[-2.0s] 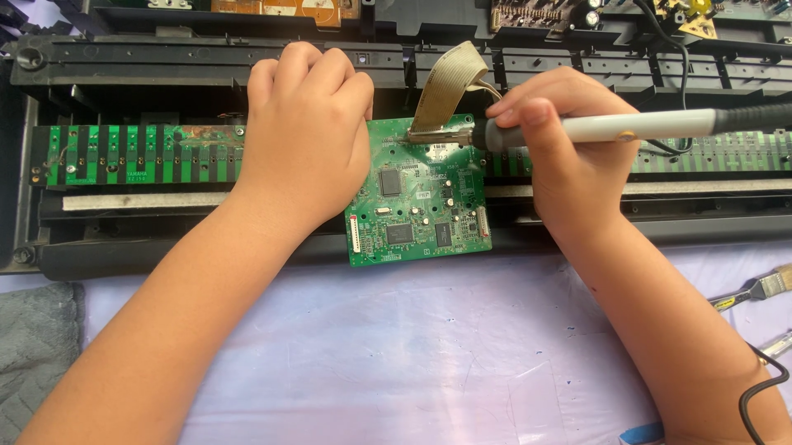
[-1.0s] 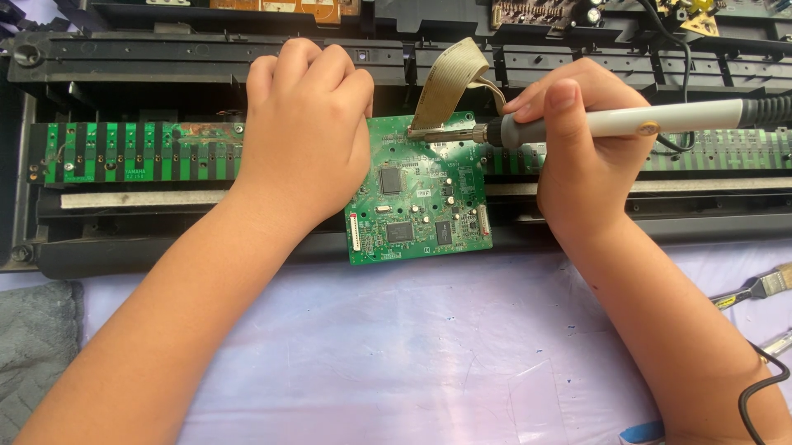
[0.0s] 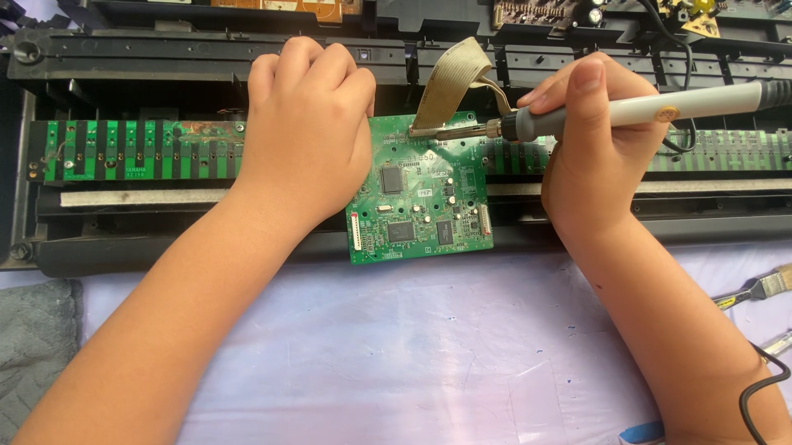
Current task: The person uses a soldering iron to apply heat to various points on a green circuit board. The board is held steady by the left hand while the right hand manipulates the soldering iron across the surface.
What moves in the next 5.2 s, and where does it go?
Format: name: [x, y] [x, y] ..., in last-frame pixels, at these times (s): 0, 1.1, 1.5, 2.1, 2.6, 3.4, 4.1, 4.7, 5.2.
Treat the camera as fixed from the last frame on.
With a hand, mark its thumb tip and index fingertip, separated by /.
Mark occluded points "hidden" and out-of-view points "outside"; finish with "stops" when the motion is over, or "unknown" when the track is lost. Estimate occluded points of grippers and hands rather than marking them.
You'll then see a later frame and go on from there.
grey and white soldering iron: [618, 112] [625, 103] [631, 101] [634, 101] [640, 100] [649, 93] [649, 92] [656, 88] [648, 90]
right hand: [587, 64]/[540, 114] [612, 54]/[553, 109] [618, 52]/[560, 110] [623, 53]/[564, 110] [630, 48]/[566, 108] [648, 40]/[576, 106] [656, 42]/[575, 108] [665, 38]/[581, 102] [652, 39]/[576, 104]

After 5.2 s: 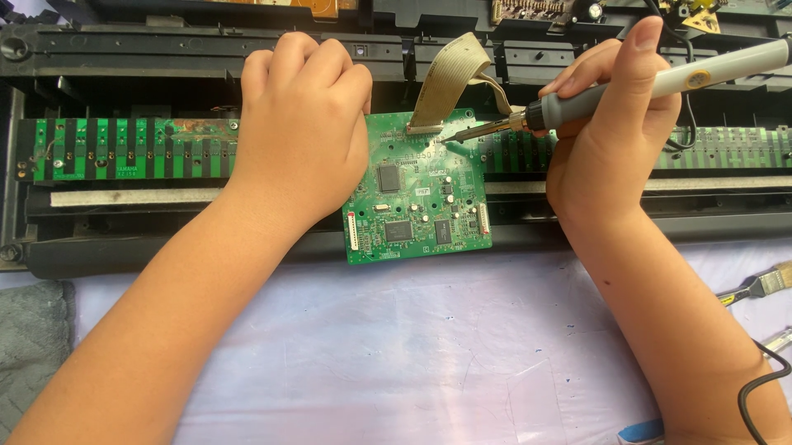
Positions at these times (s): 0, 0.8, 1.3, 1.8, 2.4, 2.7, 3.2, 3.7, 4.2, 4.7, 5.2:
grey and white soldering iron: [651, 85] [645, 86] [653, 86] [658, 83] [675, 81] [684, 63] [663, 75] [658, 78] [670, 66] [648, 76] [645, 71]
right hand: [655, 33]/[576, 101] [648, 36]/[570, 103] [671, 34]/[579, 99] [677, 29]/[584, 97] [695, 27]/[605, 90] [711, 7]/[622, 80] [660, 27]/[591, 109] [657, 30]/[590, 114] [677, 13]/[602, 105] [631, 31]/[587, 114] [626, 26]/[582, 109]

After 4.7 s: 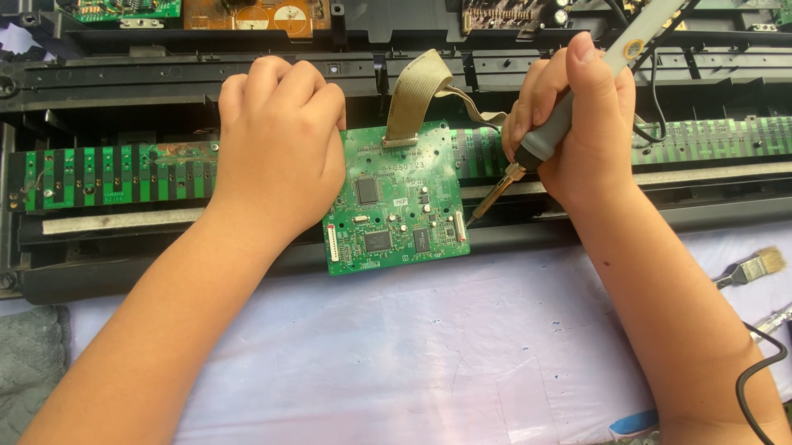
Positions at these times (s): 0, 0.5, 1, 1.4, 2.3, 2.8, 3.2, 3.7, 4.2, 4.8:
grey and white soldering iron: [598, 82] [595, 77] [591, 77] [598, 77] [614, 77] [570, 114] [576, 110] stops
right hand: [576, 42]/[547, 119] [572, 37]/[543, 114] [562, 39]/[540, 117] [578, 37]/[541, 116] [612, 40]/[560, 111] [548, 113]/[509, 158] stops

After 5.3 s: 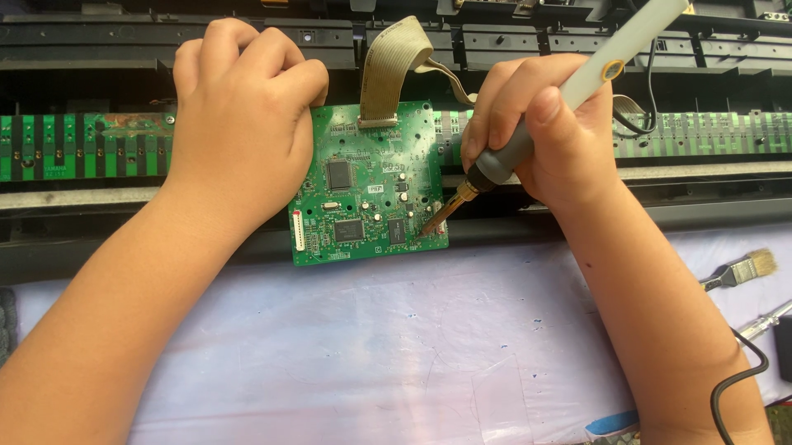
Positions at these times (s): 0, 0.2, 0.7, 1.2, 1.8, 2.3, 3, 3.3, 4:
grey and white soldering iron: [573, 93] [562, 102] [559, 107] [559, 110] [570, 95] [586, 87] [554, 118] [542, 127] [527, 134]
right hand: [535, 96]/[499, 143] [524, 115]/[489, 150] [509, 134]/[481, 158] [485, 144]/[481, 162] [502, 98]/[493, 136] [514, 79]/[508, 132] [476, 137]/[469, 161] [464, 157]/[458, 171] [453, 173]/[439, 168]

